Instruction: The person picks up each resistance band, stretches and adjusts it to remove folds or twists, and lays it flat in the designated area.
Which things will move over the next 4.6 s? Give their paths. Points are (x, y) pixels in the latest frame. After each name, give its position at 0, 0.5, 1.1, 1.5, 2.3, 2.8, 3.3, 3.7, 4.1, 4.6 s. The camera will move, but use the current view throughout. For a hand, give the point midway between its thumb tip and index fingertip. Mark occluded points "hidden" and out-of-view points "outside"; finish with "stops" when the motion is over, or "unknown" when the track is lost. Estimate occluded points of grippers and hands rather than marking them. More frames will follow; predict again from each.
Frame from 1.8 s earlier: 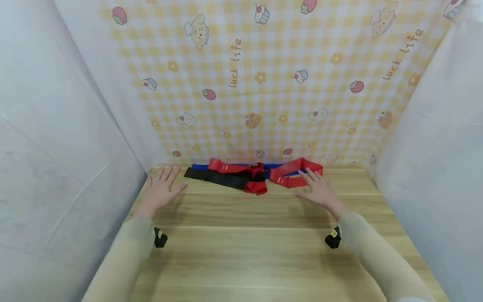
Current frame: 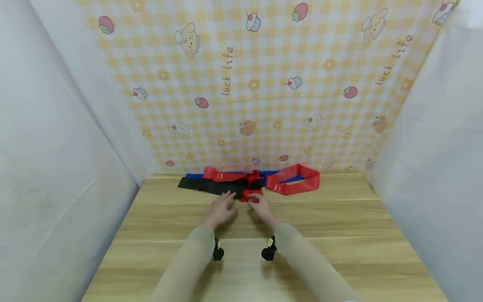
black resistance band: (211, 187) (211, 187) (210, 187) (208, 185) (222, 184) (230, 174) (229, 182) (229, 192) (228, 196) (234, 207)
left hand: (233, 202) (239, 196) (238, 194) (230, 187) (223, 170) (221, 163) (211, 180) (204, 198) (200, 204) (195, 216)
right hand: (246, 201) (245, 200) (244, 201) (241, 199) (224, 194) (231, 188) (238, 189) (241, 190) (246, 193) (258, 199)

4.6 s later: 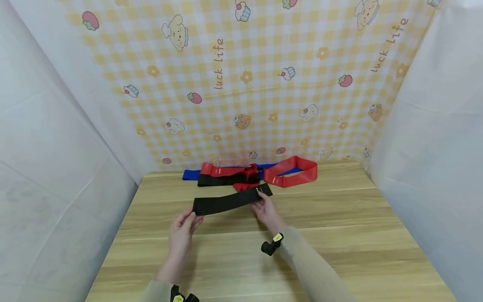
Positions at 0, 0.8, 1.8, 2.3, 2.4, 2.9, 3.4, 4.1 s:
black resistance band: (231, 202) (232, 213) (228, 222) (227, 223) (227, 223) (224, 224) (221, 221) (215, 220)
left hand: (191, 212) (186, 220) (179, 217) (179, 213) (179, 212) (177, 208) (176, 202) (175, 194)
right hand: (256, 193) (265, 204) (264, 218) (264, 223) (263, 226) (259, 233) (256, 234) (249, 236)

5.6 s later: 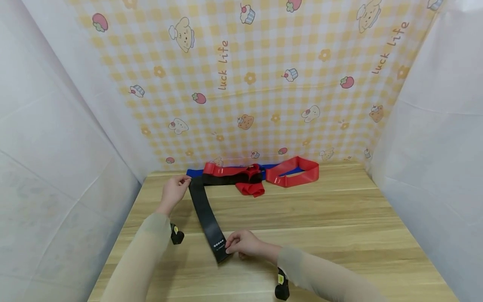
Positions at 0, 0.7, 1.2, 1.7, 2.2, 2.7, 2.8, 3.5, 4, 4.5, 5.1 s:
black resistance band: (207, 219) (204, 220) (202, 219) (202, 217) (201, 216) (202, 217) (202, 217) (201, 223) (202, 222) (196, 223) (189, 223)
left hand: (186, 179) (186, 178) (190, 178) (194, 178) (195, 178) (196, 181) (197, 182) (200, 190) (199, 188) (194, 185) (185, 183)
right hand: (223, 253) (213, 255) (205, 257) (201, 254) (196, 253) (194, 255) (194, 256) (195, 258) (195, 259) (187, 262) (179, 261)

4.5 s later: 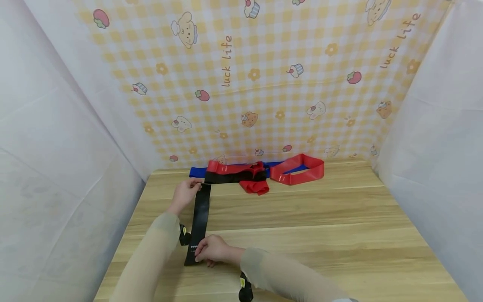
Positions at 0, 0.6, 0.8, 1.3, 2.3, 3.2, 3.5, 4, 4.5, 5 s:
black resistance band: (200, 222) (193, 221) (191, 221) (190, 221) (188, 225) (189, 223) stops
left hand: (198, 183) (189, 182) (188, 182) (188, 181) (185, 191) (188, 190) (189, 190) (189, 187) (193, 193) (210, 185)
right hand: (192, 261) (184, 260) (180, 261) (179, 261) (182, 265) (180, 259) (181, 259) (182, 260) (193, 248) (229, 195)

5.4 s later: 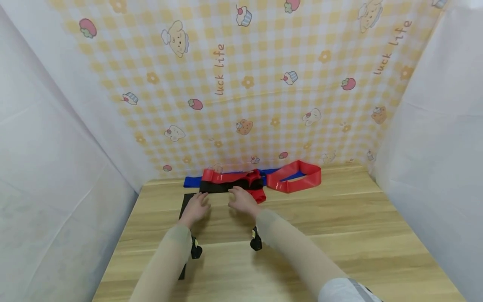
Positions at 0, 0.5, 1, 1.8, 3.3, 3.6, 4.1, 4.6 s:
black resistance band: (230, 185) (230, 185) (229, 186) (229, 184) (242, 150) (243, 151) (240, 155) (242, 163)
left hand: (205, 199) (199, 207) (199, 209) (199, 210) (217, 184) (218, 183) (221, 182) (233, 190)
right hand: (225, 198) (222, 198) (221, 197) (221, 190) (243, 125) (242, 118) (239, 116) (235, 121)

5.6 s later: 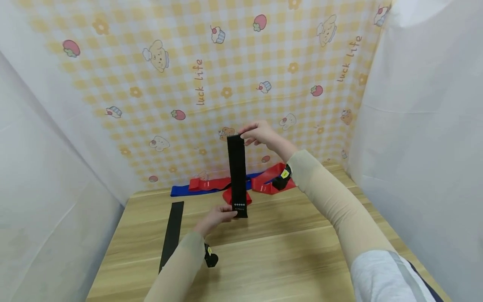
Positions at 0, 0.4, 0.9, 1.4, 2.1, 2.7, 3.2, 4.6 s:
black resistance band: (238, 176) (239, 181) (241, 190) (241, 195) (242, 204) (235, 208) (230, 212) (212, 220)
left hand: (234, 214) (231, 220) (232, 232) (230, 230) (231, 244) (228, 252) (223, 256) (204, 263)
right hand: (236, 134) (243, 138) (245, 146) (245, 150) (246, 159) (240, 163) (235, 166) (219, 179)

